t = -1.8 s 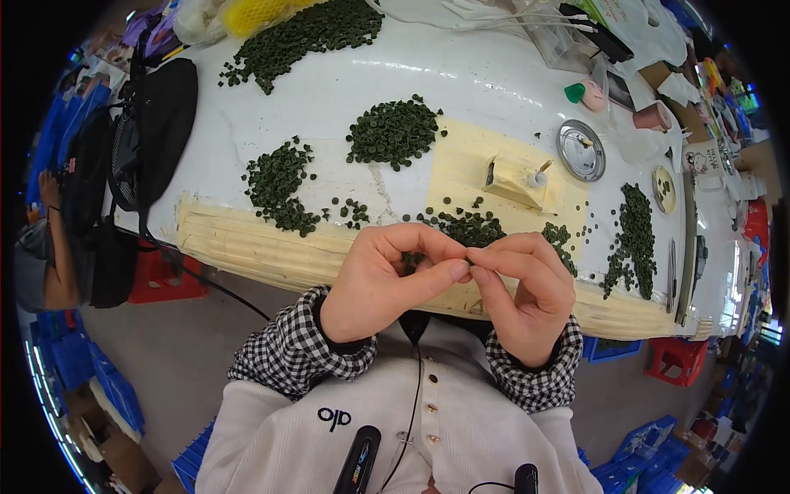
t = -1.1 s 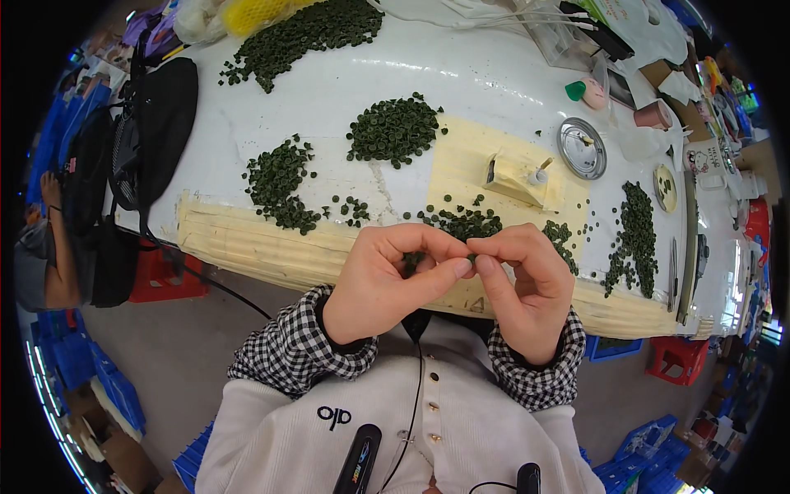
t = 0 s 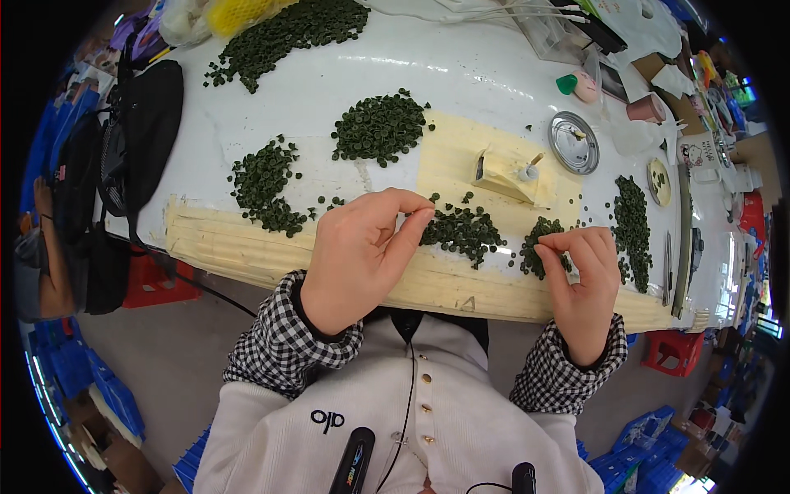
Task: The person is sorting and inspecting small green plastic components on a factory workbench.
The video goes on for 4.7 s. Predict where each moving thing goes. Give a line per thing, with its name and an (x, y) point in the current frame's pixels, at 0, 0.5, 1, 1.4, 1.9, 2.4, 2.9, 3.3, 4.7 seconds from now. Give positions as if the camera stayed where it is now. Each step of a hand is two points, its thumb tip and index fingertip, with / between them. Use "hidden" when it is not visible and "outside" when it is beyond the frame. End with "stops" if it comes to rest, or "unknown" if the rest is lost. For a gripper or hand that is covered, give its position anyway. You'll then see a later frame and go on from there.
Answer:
handful of green plastic components: (390, 248) (380, 236) (370, 238) (370, 239) (372, 240) (398, 256) (424, 271) (407, 262) (416, 215)
left hand: (421, 220)/(421, 213) (367, 192)/(403, 188) (356, 189)/(386, 202) (358, 192)/(387, 205) (360, 194)/(390, 207) (449, 246)/(479, 241) (440, 227)/(473, 227) (416, 210)/(445, 228) (459, 219)/(462, 216)
right hand: (552, 249)/(556, 243) (520, 254)/(521, 240) (522, 260)/(523, 247) (532, 247)/(531, 234) (519, 250)/(519, 237) (500, 250)/(502, 236) (506, 248)/(510, 233) (505, 257)/(506, 245) (486, 240)/(498, 231)

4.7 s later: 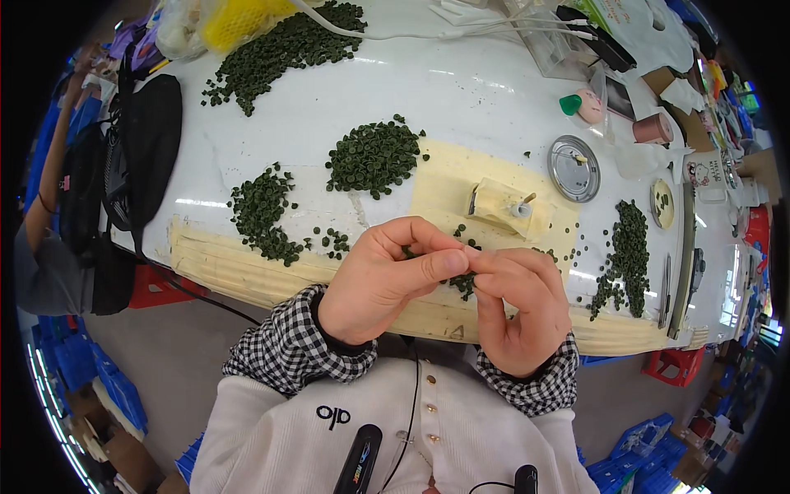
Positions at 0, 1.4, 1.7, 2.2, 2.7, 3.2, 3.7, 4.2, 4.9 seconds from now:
small green plastic component: (474, 279) (478, 283) (476, 283) (470, 286) (469, 288) (490, 278) (477, 271) (467, 256) (473, 287)
left hand: (450, 257)/(452, 254) (444, 249)/(462, 246) (440, 241)/(453, 243) (443, 239)/(458, 238) (440, 237)/(454, 247) (454, 269)/(462, 246) (456, 288)/(465, 266) (450, 275)/(456, 250) (461, 290)/(471, 281)
right hand: (474, 278)/(484, 274) (477, 284)/(485, 277) (475, 282)/(487, 276) (471, 280)/(483, 277) (470, 283)/(484, 281) (492, 277)/(500, 272) (481, 276)/(489, 267) (475, 283)/(474, 263) (474, 291)/(481, 276)

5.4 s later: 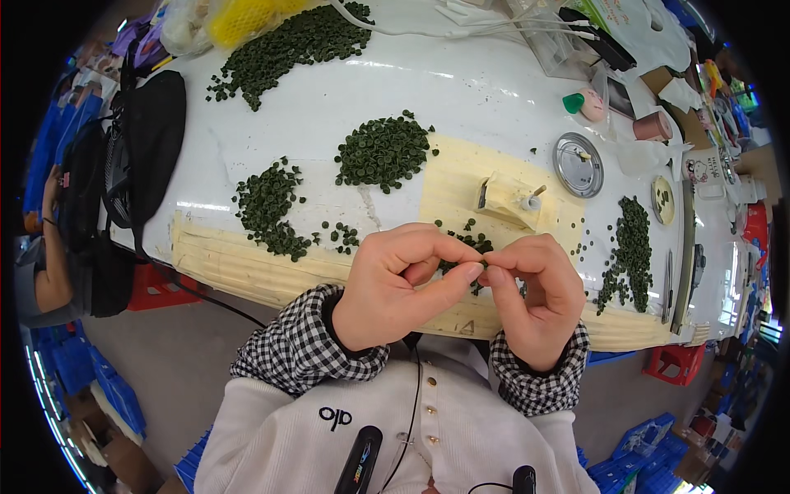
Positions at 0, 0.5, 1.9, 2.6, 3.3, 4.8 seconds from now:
left hand: (459, 273)/(469, 264) (465, 278)/(469, 265) (390, 214)/(421, 213) (382, 207)/(419, 222) (368, 229)/(395, 237) (436, 323)/(441, 340)
right hand: (491, 271)/(493, 256) (489, 274)/(494, 261) (541, 265)/(549, 260) (548, 264)/(553, 254) (519, 288)/(527, 280) (512, 296)/(523, 286)

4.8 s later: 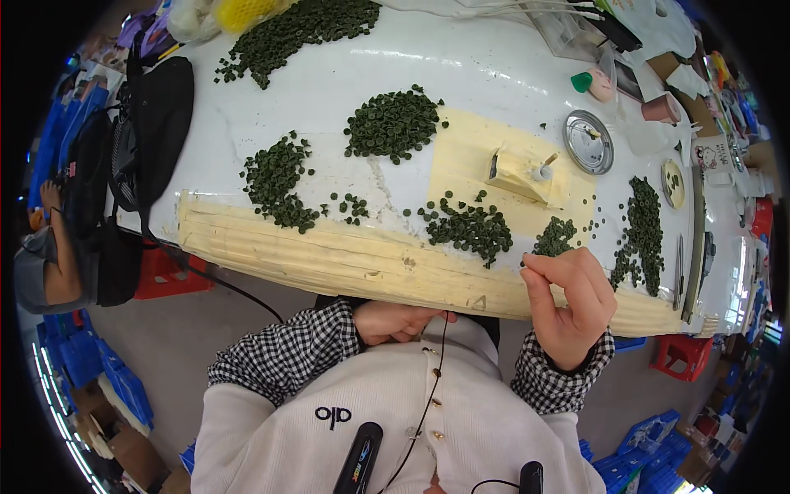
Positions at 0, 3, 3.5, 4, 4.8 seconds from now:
right hand: (524, 270)/(536, 258) (478, 464)/(445, 493) (457, 460)/(424, 478) (467, 451)/(429, 461) (550, 250)/(555, 242)

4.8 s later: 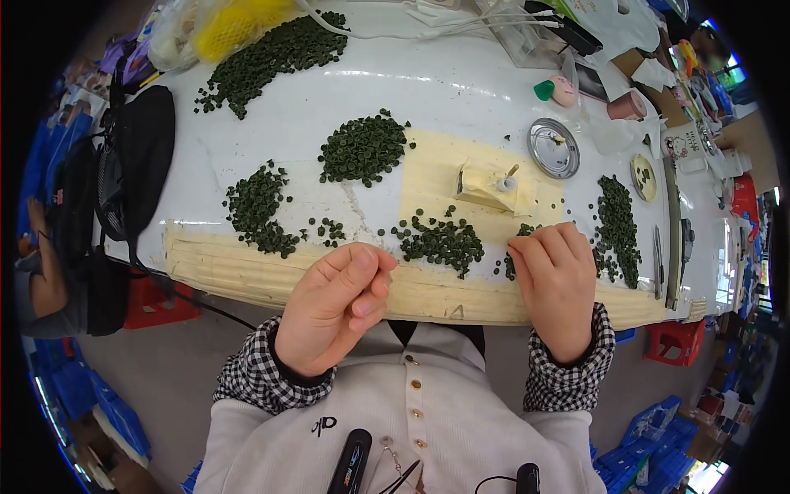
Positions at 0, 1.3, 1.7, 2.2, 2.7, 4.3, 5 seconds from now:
small green plastic component: hidden (439, 258) (438, 256) (454, 269) (444, 265) (446, 263) (420, 237)
left hand: (355, 254)/(388, 263) (416, 250)/(436, 251) (417, 243)/(437, 252) (439, 261)/(444, 271) (429, 275)/(436, 269) (431, 276)/(436, 263) (407, 245)/(412, 235)
right hand: (523, 256)/(527, 248) (451, 259)/(455, 246) (453, 262)/(449, 246) (454, 277)/(466, 263) (458, 270)/(458, 258) unknown

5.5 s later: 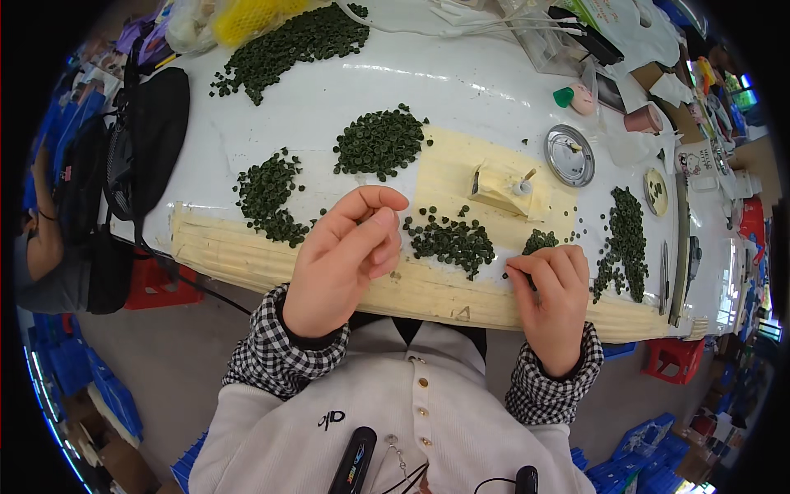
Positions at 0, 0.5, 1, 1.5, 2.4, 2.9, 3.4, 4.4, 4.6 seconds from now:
small green plastic component: (507, 264) (526, 261) (464, 265) (456, 268) (464, 286) (464, 267) (465, 271) (458, 266) (456, 266)
left hand: (384, 216)/(401, 203) (397, 227)/(432, 239) (434, 239)/(460, 252) (441, 247)/(461, 259) (454, 280)/(454, 290) (454, 273)/(471, 262) (452, 274)/(460, 269) (442, 275)/(447, 268) (441, 276)/(446, 268)
right hand: (518, 273)/(523, 265) (529, 262)/(534, 262) (470, 268)/(479, 262) (461, 268)/(472, 263) (467, 283)/(471, 271) (472, 270)/(475, 257) (470, 270)/(468, 259) (467, 268)/(459, 256) (466, 267)/(461, 254)

